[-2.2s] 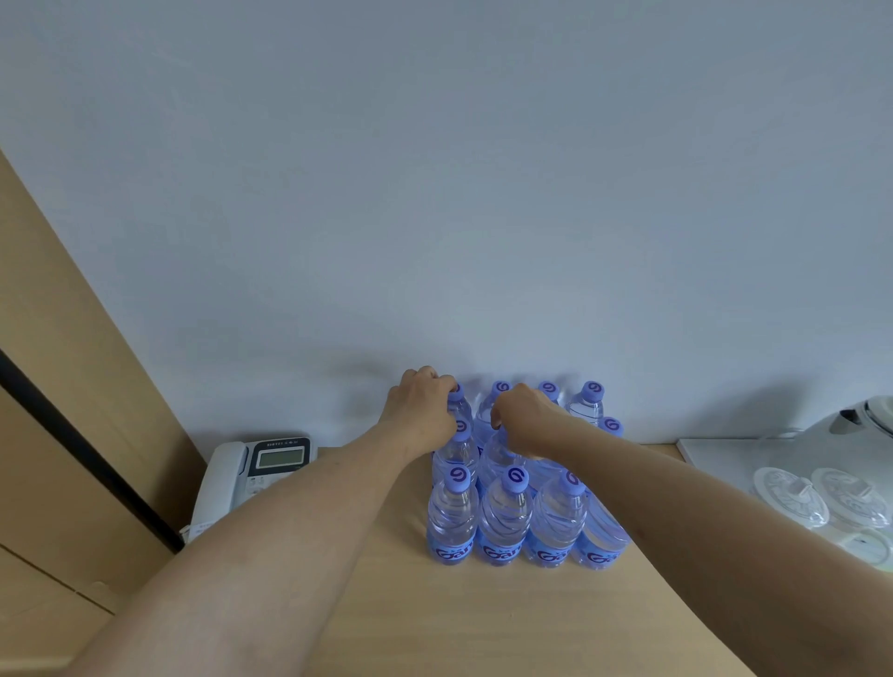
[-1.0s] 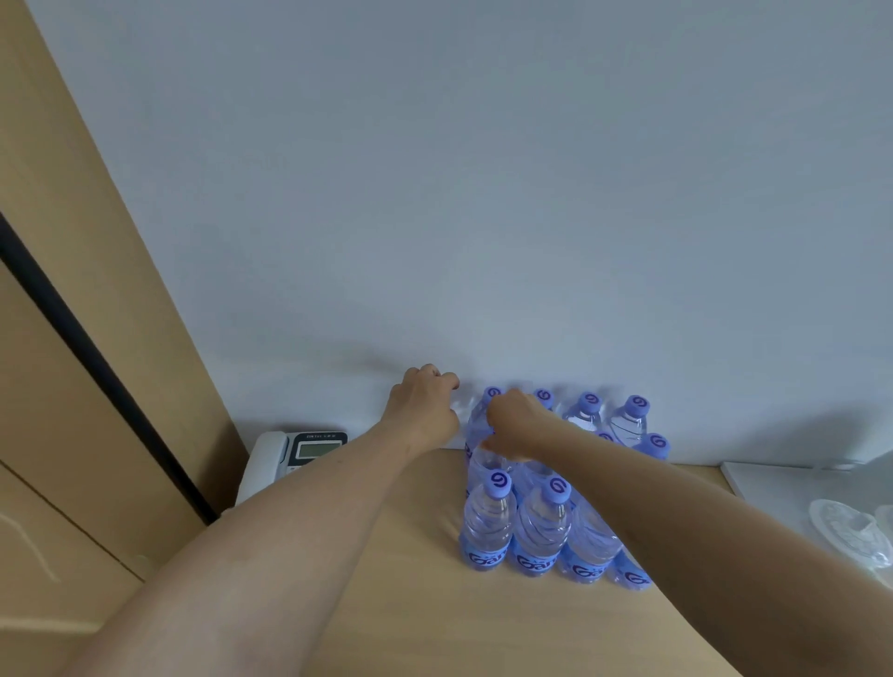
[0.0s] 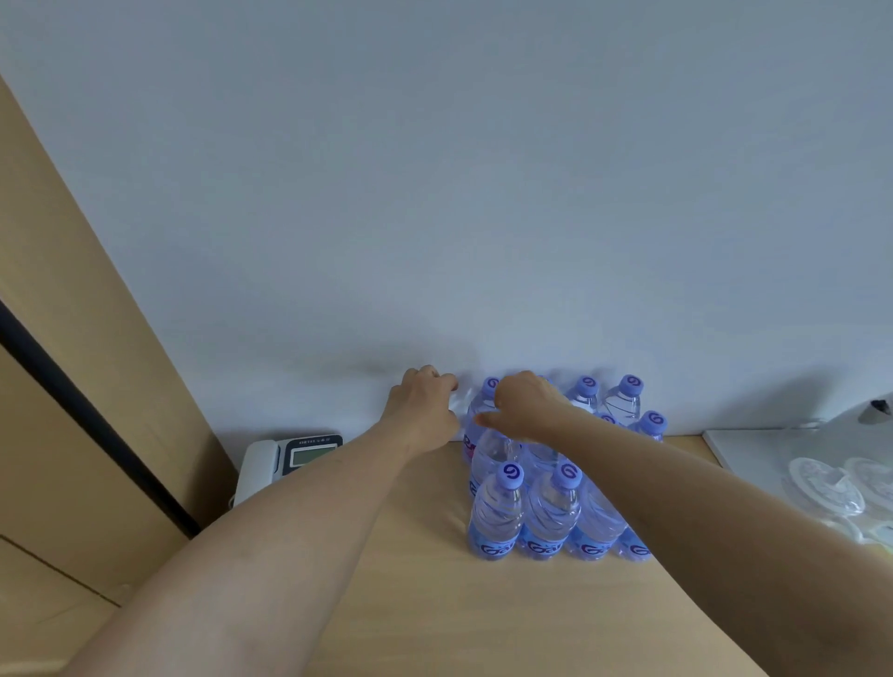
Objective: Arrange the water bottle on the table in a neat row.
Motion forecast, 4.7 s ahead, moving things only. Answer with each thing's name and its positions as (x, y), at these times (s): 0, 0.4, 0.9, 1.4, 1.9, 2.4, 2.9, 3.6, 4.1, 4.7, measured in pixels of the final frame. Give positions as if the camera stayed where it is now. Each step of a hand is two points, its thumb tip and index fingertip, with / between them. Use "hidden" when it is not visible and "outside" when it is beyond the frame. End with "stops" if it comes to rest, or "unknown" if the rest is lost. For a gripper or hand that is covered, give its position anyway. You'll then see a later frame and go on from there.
left hand: (440, 409)/(450, 383) (436, 397)/(447, 372) (436, 398)/(446, 373) (434, 390)/(442, 366) (431, 391)/(442, 367) (440, 395)/(453, 372) (482, 391)/(488, 370) (488, 389)/(495, 368) stops
right hand: (477, 415)/(514, 415) (473, 385)/(498, 383) (492, 393)/(499, 389) (495, 392)/(493, 388) (504, 388)/(507, 390) (497, 392)/(494, 374) (527, 385)/(549, 380) (540, 392)/(547, 385) (547, 390)/(559, 380) (549, 384)/(548, 385)

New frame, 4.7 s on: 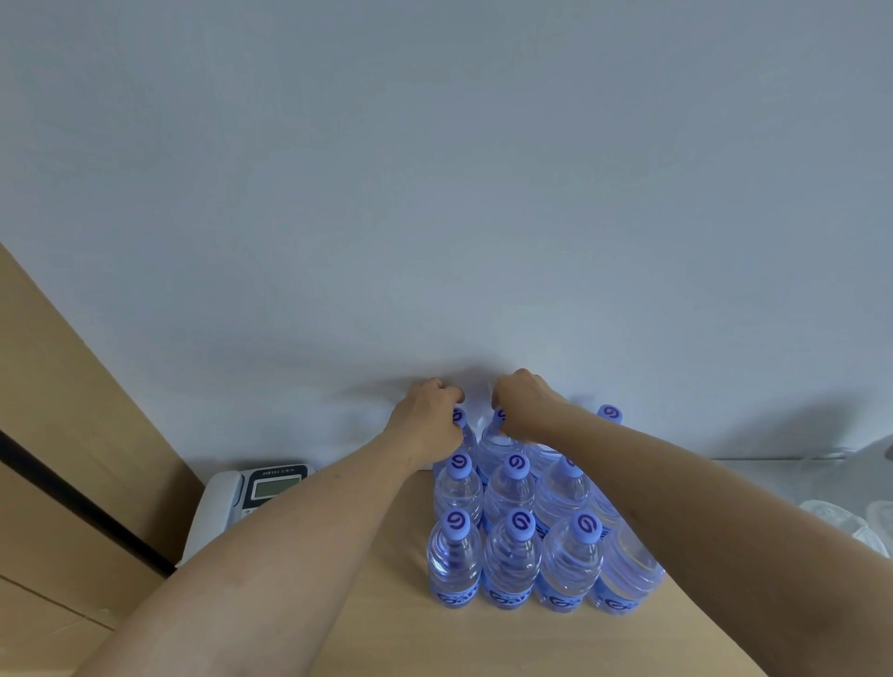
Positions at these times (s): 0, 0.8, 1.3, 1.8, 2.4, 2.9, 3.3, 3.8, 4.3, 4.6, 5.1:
clear water bottle with blue cap: (606, 417) hidden hidden hidden hidden (596, 447) stops
left hand: (447, 421)/(458, 394) (491, 416)/(500, 391) (489, 414)/(497, 389) (490, 415)/(499, 390) (490, 421)/(500, 398) (510, 418)/(522, 393) (553, 418)/(551, 392) (561, 422)/(563, 413) (566, 419)/(563, 410) (576, 417)/(565, 395) (562, 407)/(552, 386)
right hand: (513, 416)/(513, 417) (545, 412)/(563, 410) (565, 418)/(554, 410) (536, 410)/(569, 415) (538, 416)/(566, 416) (578, 401)/(596, 402) (603, 416)/(612, 415) (612, 421)/(622, 415) (597, 423)/(614, 416) (614, 424)/(627, 416) (622, 417)/(620, 421)

